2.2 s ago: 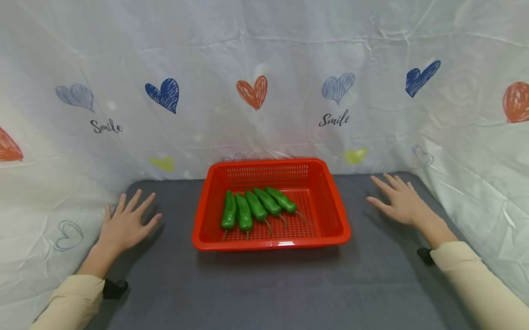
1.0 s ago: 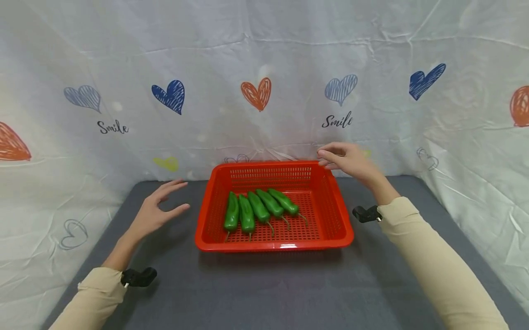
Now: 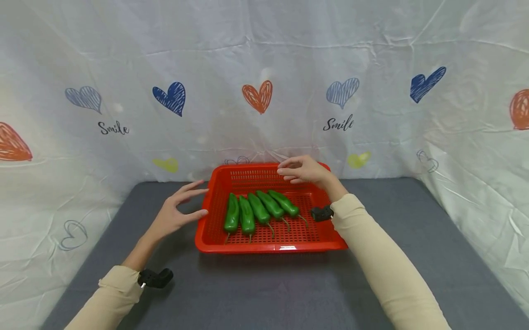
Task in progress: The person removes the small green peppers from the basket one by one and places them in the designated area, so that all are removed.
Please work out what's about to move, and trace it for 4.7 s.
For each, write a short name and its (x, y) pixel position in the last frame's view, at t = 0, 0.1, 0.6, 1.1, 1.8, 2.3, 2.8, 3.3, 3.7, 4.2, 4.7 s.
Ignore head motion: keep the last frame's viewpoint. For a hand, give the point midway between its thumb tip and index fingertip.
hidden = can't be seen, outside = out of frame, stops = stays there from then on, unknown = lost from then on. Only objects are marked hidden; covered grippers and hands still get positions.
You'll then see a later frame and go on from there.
small green pepper: (285, 204) (285, 204) (285, 204) (285, 204) (285, 204) (286, 205) (287, 205) (286, 201) (286, 194) (291, 183) (298, 175)
right hand: (278, 170) (276, 174) (275, 185) (277, 185) (275, 192) (274, 195) (274, 195) (274, 189) (275, 182) (280, 170) (288, 162)

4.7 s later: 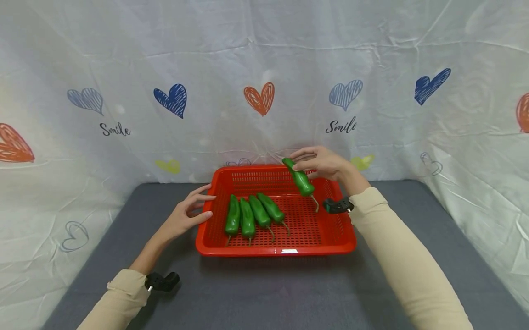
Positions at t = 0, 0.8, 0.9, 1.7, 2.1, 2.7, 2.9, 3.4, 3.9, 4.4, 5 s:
small green pepper: (300, 178) (317, 176) (320, 176) (341, 172) (356, 171) (358, 188) (357, 192) (354, 198) (353, 200) (353, 201) (357, 202)
right hand: (290, 164) (309, 161) (312, 160) (337, 157) (350, 156) (356, 173) (355, 178) (352, 183) (351, 187) stops

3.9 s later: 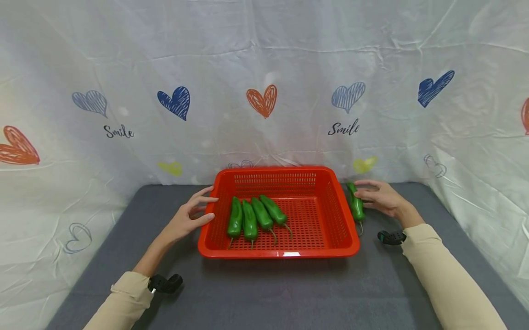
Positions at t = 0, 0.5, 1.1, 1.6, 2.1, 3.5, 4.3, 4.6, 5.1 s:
right hand: (354, 189) (353, 190) (355, 190) (360, 190) (366, 187) (333, 163) (305, 157) (292, 158) (274, 164)

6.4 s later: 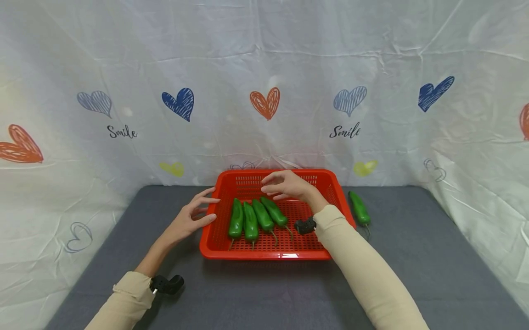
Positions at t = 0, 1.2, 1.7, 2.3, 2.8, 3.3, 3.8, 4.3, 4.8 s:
small green pepper: (274, 212) (276, 213) (276, 213) (276, 211) (275, 202) (275, 193) (282, 188) (297, 184) (318, 182)
right hand: (261, 187) (264, 200) (264, 202) (265, 200) (265, 189) (266, 180) (274, 174) (291, 170) (313, 167)

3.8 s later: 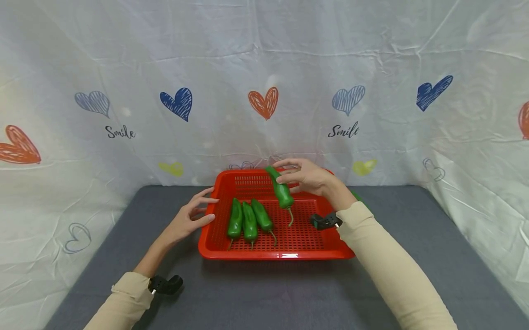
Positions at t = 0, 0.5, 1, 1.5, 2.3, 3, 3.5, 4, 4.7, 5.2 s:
small green pepper: (281, 188) (296, 184) (318, 181) (342, 181) (376, 191) (383, 202) (382, 205) (380, 208) (377, 208) (374, 205)
right hand: (273, 173) (289, 170) (312, 166) (336, 166) (371, 177) (380, 190) (377, 194) (375, 195) (372, 195) (379, 193)

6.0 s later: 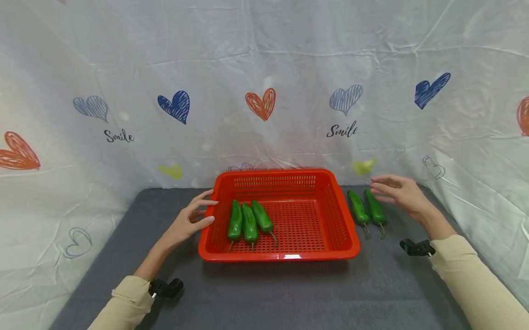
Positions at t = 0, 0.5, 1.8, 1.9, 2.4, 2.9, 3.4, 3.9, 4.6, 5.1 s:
right hand: (371, 184) (354, 176) (312, 161) (308, 160) (292, 162) (277, 167) (263, 176) (259, 190) (254, 204) (253, 206)

